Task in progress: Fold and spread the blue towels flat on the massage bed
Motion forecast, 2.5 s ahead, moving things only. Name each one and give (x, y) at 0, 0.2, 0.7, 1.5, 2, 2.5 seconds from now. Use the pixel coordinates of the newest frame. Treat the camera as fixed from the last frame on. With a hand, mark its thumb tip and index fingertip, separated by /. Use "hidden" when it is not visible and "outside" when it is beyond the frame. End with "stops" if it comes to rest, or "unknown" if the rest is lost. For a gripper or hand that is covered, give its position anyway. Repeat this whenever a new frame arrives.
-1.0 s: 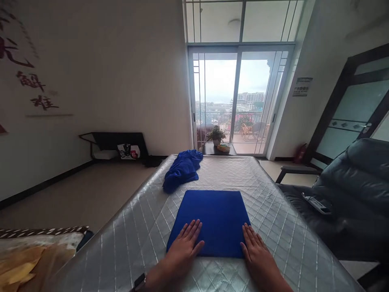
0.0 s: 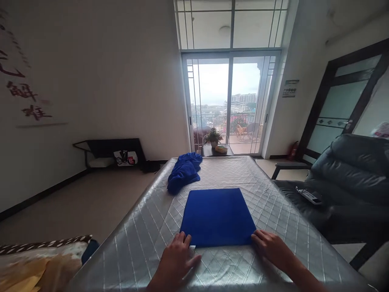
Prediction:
blue towel: (216, 215) (217, 213) (221, 210) (239, 188) (230, 164) (232, 170)
right hand: (258, 238)/(253, 243) (259, 231)/(250, 231) (270, 230)/(261, 221) (259, 154)/(258, 157) (254, 168)/(251, 169) (254, 180)/(252, 179)

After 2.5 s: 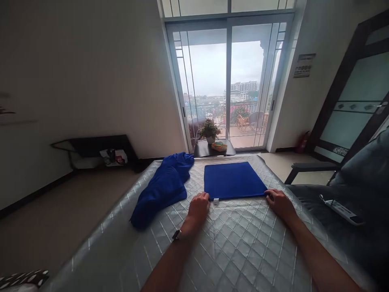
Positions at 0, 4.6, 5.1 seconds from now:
left hand: (207, 202)/(210, 201) (116, 242)/(126, 230) unknown
right hand: (268, 196)/(264, 193) (312, 239)/(309, 232) unknown

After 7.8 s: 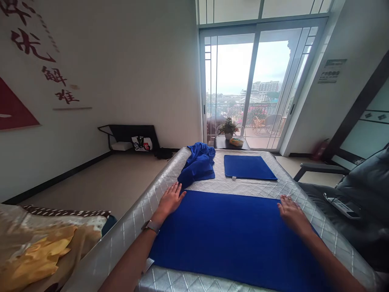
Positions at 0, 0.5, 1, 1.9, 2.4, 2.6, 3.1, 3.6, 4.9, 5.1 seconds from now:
blue towel: (235, 235) (233, 232) (232, 234) (227, 232) (232, 230) (232, 233) (233, 233) (230, 233) (235, 232) (235, 233)
left hand: (187, 193)/(183, 185) (217, 203)/(216, 193) (180, 197)/(177, 190) (164, 224)/(165, 209) (204, 233)/(203, 214) (227, 254)/(228, 228) (153, 247)/(154, 226) (201, 223)/(201, 209) (181, 195)/(178, 188) (183, 193)/(181, 187)
right hand: (278, 206)/(279, 197) (239, 207)/(240, 197) (290, 210)/(293, 203) (288, 229)/(289, 216) (247, 238)/(246, 221) (225, 247)/(228, 228) (318, 267)/(319, 246) (258, 226)/(257, 213) (294, 211)/(295, 203) (285, 207)/(286, 198)

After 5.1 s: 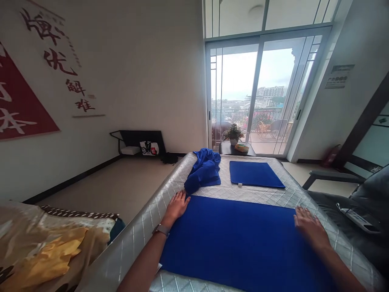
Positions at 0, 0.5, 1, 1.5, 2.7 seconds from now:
left hand: (189, 198)/(187, 192) (234, 211)/(234, 202) (195, 202)/(195, 194) (181, 200)/(181, 192) (183, 201)/(180, 194)
right hand: (295, 216)/(295, 208) (235, 211)/(235, 202) (273, 218)/(272, 207) (296, 220)/(296, 211) (305, 219)/(302, 210)

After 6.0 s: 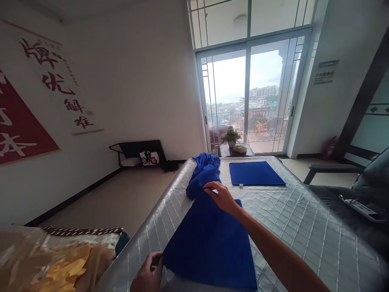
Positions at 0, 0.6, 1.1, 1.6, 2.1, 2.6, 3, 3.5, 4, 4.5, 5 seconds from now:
blue towel: (213, 242) (288, 227) (322, 243) (244, 235) (242, 234) (246, 239) (257, 278) (244, 191) (242, 221) (240, 229) (238, 229)
left hand: (161, 255)/(162, 257) (200, 187)/(194, 182) (277, 239)/(271, 227) (208, 250)/(208, 253) (203, 265)/(205, 258) (199, 259)/(200, 251) (187, 225)/(189, 220) (195, 186)/(196, 183) (206, 241)/(207, 242) (198, 257)/(204, 257) (198, 261)/(201, 255)
right hand: (205, 190)/(202, 188) (334, 176)/(325, 169) (367, 149)/(362, 148) (241, 227)/(238, 230) (306, 289)/(295, 287) (325, 287)/(316, 282) (350, 265)/(340, 251) (307, 193)/(300, 189) (296, 261)/(287, 263) (299, 276)/(290, 276) (269, 256)/(270, 236)

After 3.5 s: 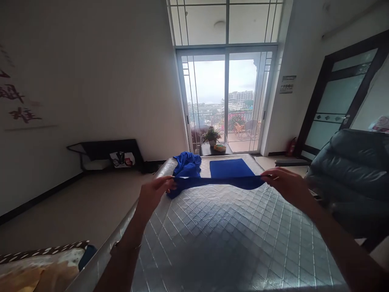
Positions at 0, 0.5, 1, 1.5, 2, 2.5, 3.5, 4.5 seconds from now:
blue towel: (218, 182) (218, 211) (217, 218) (216, 218) (216, 218) (217, 219) (214, 221) (218, 219)
left hand: (174, 180)/(175, 178) (185, 232)/(187, 233) (178, 248)/(184, 248) (177, 252)/(181, 247) (227, 231)/(228, 229) (207, 238)/(202, 221) (243, 219)/(238, 207) (196, 225)/(187, 213)
right hand: (263, 179)/(261, 177) (259, 235)/(253, 238) (261, 246)/(255, 248) (241, 236)/(242, 221) (242, 237)/(243, 222) (242, 237)/(243, 222) (239, 217)/(238, 206) (232, 199)/(234, 192)

